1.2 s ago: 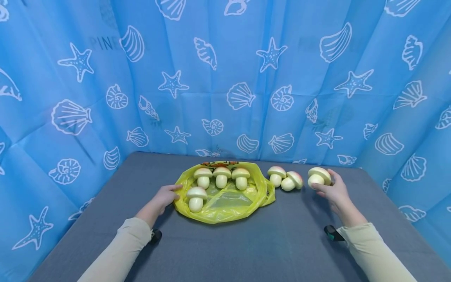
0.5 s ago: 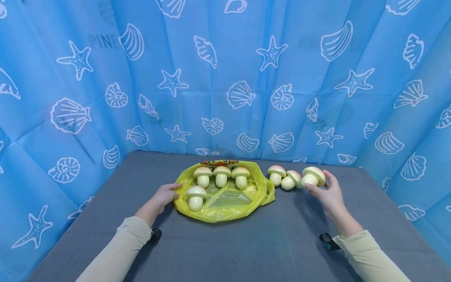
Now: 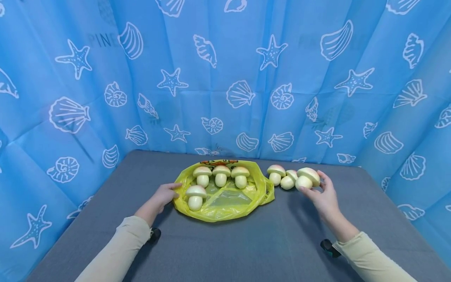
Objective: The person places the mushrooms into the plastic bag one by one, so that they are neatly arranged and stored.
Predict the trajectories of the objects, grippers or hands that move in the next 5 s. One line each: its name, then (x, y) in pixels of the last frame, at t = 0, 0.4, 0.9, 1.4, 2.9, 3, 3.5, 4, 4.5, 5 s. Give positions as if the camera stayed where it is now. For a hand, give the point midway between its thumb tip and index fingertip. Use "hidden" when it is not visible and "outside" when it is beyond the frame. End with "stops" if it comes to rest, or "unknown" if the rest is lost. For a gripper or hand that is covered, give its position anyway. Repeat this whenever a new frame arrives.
white toy mushroom with pinkish cap: (307, 179) (300, 181) (291, 184) (282, 187) (250, 191) (248, 192) (237, 190) (225, 193) (218, 197) (218, 198)
right hand: (315, 179) (308, 181) (299, 184) (290, 187) (256, 191) (254, 192) (243, 191) (230, 192) (223, 194) (223, 196)

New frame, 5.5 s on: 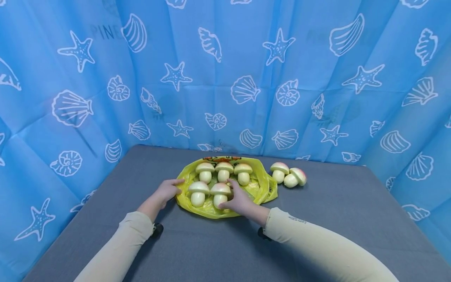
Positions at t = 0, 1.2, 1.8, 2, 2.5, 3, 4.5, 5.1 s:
right hand: (227, 192) (256, 182) (273, 178) (279, 177) (292, 175) (298, 174) (303, 170) (305, 172)

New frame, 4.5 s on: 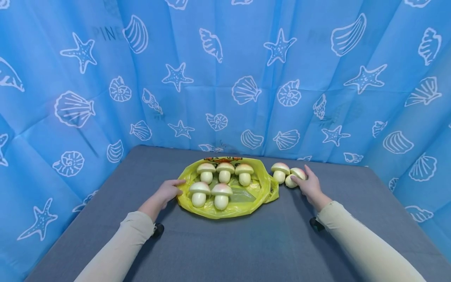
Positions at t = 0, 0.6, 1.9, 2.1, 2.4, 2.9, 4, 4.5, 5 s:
white toy mushroom with pinkish cap: (295, 178) (297, 179) (304, 183) (302, 184) (298, 184) (289, 183) (259, 186) (247, 191) (243, 196)
right hand: (304, 171) (306, 173) (313, 176) (311, 176) (306, 176) (297, 175) (265, 180) (251, 184) (249, 188)

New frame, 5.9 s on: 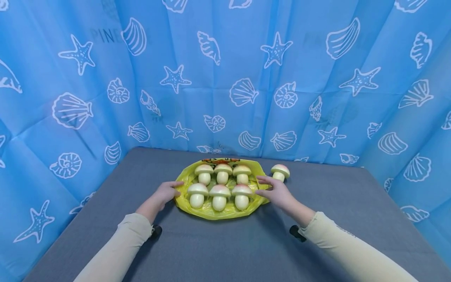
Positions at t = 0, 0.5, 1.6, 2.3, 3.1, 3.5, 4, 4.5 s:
white toy mushroom with pinkish cap: (279, 173) (279, 173) (279, 173) (281, 176) (280, 178) (270, 177) (260, 180) (257, 185)
right hand: (261, 184) (277, 175) (286, 166) (285, 170) (286, 171) (275, 170) (265, 174) (261, 179)

